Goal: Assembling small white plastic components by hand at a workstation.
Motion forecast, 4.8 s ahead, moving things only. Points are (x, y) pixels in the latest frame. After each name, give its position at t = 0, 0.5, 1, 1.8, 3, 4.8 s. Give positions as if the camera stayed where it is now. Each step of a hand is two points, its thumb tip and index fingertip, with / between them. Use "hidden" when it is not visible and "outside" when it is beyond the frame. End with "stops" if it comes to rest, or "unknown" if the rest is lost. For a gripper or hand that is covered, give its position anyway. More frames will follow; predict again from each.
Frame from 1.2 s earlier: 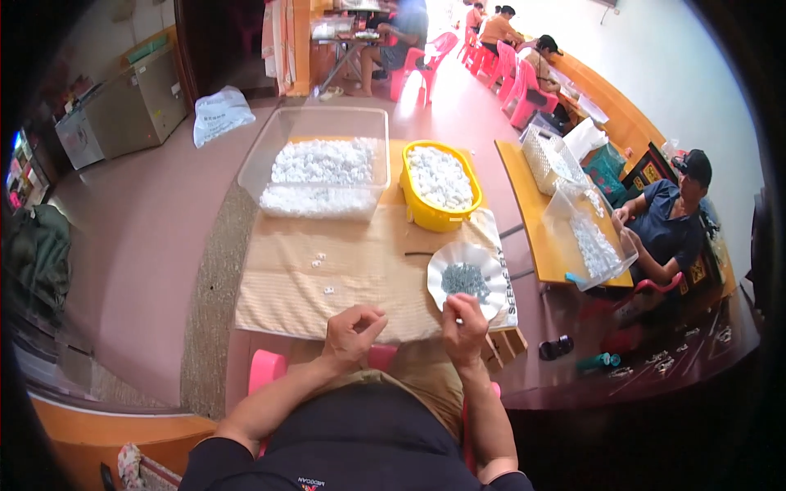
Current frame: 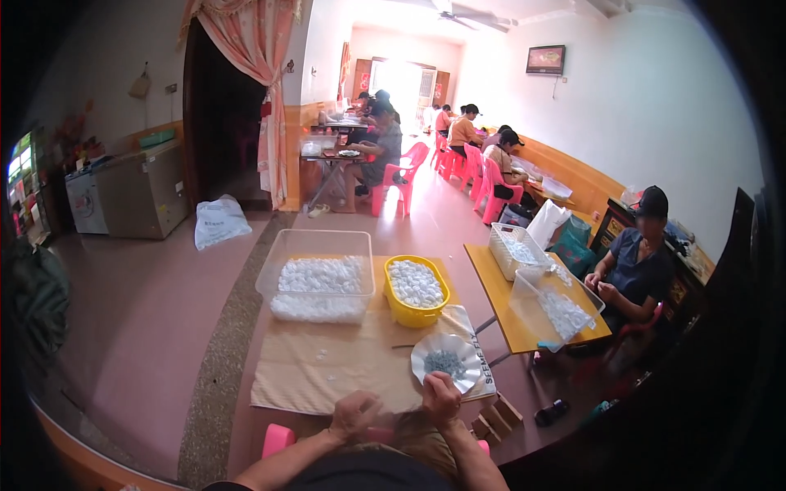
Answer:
left hand: (378, 403)/(375, 402) (378, 406)/(374, 405) (374, 416)/(369, 413) (381, 418)/(376, 416) (371, 413)/(367, 405) (379, 412)/(373, 400)
right hand: (429, 381)/(429, 378) (427, 383)/(428, 379) (425, 384)/(424, 380) (493, 369)/(493, 363) (485, 380)/(493, 374) (480, 358)/(474, 371)

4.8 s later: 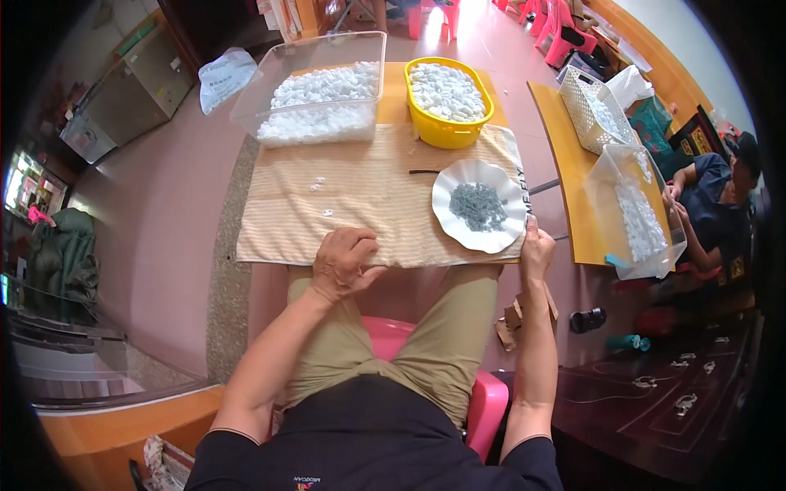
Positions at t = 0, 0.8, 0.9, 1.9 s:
left hand: (381, 268)/(373, 248) (381, 269)/(373, 249) (383, 269)/(375, 248) (292, 357)/(285, 347)
right hand: (533, 217)/(523, 235) (534, 216)/(527, 235) (536, 216)/(529, 234) (489, 373)/(493, 368)

